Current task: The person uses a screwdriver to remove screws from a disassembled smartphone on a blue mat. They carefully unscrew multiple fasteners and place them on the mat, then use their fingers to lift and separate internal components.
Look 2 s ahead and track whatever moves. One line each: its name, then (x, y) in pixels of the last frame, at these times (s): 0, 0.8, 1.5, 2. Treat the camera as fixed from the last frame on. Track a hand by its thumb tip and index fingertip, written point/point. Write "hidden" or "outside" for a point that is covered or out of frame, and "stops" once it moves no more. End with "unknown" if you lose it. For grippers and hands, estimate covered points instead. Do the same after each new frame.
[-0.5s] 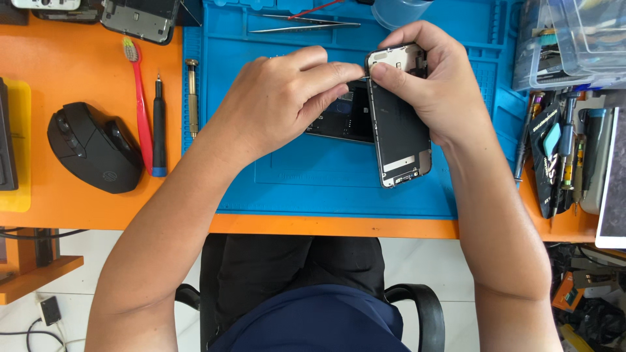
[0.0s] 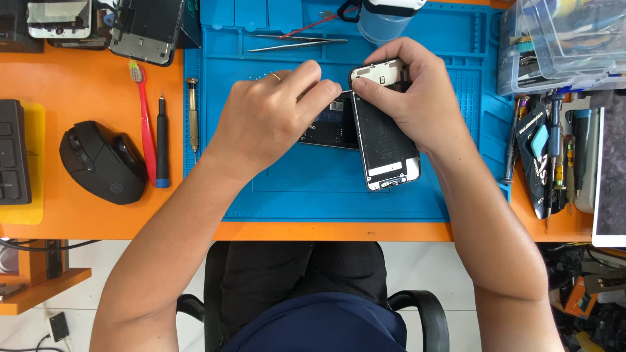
small brass precision screwdriver: (341, 93) (323, 99) (318, 101) (326, 98)
left hand: (316, 90)/(324, 94) (323, 108)/(322, 102) stops

